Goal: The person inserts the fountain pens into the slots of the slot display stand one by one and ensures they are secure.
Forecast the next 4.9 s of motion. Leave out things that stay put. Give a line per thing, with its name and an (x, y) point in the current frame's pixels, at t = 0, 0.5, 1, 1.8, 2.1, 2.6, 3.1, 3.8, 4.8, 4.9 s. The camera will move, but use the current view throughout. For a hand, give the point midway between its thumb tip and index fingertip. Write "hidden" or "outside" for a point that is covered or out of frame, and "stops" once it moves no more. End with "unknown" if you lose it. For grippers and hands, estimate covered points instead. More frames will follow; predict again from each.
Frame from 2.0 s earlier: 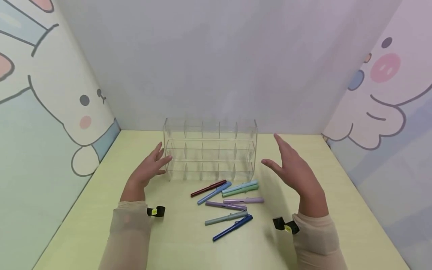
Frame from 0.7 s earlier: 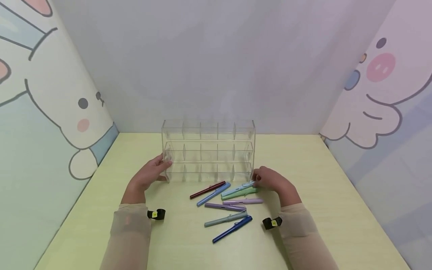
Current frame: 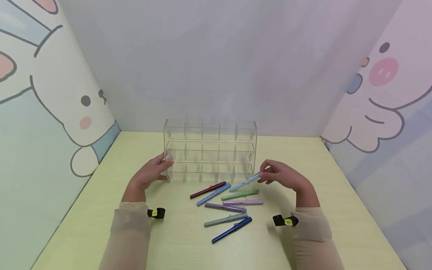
pale sky-blue fountain pen: (246, 182) (254, 176) (243, 144) (210, 122) (205, 125) (203, 127) stops
right hand: (262, 176) (265, 162) (257, 132) (222, 111) (216, 116) (213, 119) (209, 119) (209, 121) (237, 132) (238, 141)

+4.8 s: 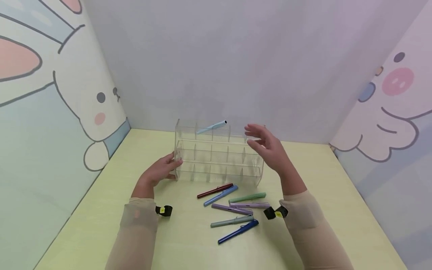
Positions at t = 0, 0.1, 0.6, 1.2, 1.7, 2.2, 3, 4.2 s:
light green fountain pen: (248, 198) (248, 198) (248, 198) (247, 198) (248, 191) (250, 181) (251, 181) (252, 128)
right hand: (249, 134) (249, 143) (261, 187) (265, 200) (263, 190) (254, 180) (253, 175) (264, 119)

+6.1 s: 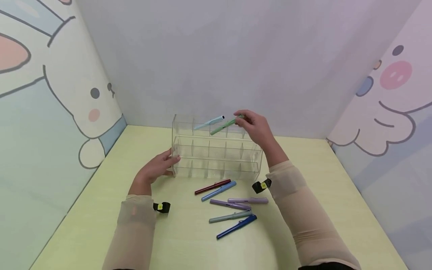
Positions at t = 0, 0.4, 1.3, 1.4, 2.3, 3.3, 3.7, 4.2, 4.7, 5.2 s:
light lilac fountain pen: (248, 200) (248, 200) (248, 200) (248, 200) (247, 198) (253, 178) (254, 176) (254, 173) (267, 140) (264, 112)
right hand: (235, 116) (244, 108) (259, 178) (259, 183) (261, 201) (254, 174) (253, 171) (256, 168) (279, 130) (279, 101)

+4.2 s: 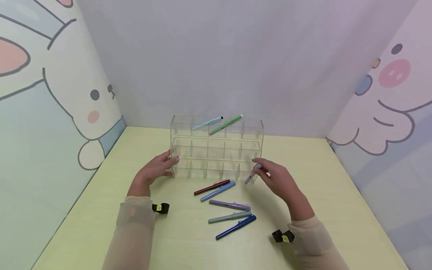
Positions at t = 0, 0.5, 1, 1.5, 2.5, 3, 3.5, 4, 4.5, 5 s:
light lilac fountain pen: (252, 173) (265, 141) (262, 113) (243, 126) stops
right hand: (255, 168) (277, 131) (277, 102) (257, 112) (254, 115) (261, 110) (285, 126) (266, 154) (244, 196) (244, 208)

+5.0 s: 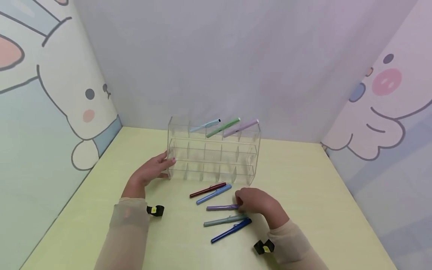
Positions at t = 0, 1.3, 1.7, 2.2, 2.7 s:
darker purple fountain pen: (226, 208) (244, 180) stops
right hand: (240, 211) (245, 177) stops

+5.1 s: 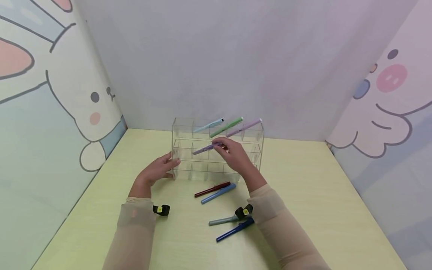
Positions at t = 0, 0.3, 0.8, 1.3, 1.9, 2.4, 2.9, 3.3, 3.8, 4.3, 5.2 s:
gray-green fountain pen: (227, 220) (227, 220) (227, 220) (227, 220) (227, 220) (229, 217) (238, 198) (252, 184) (252, 184) (252, 184) (250, 164)
right hand: (213, 146) (216, 142) (244, 149) (250, 180) (244, 215) (245, 216) (247, 193) (253, 181) (252, 179) (253, 179) (264, 158)

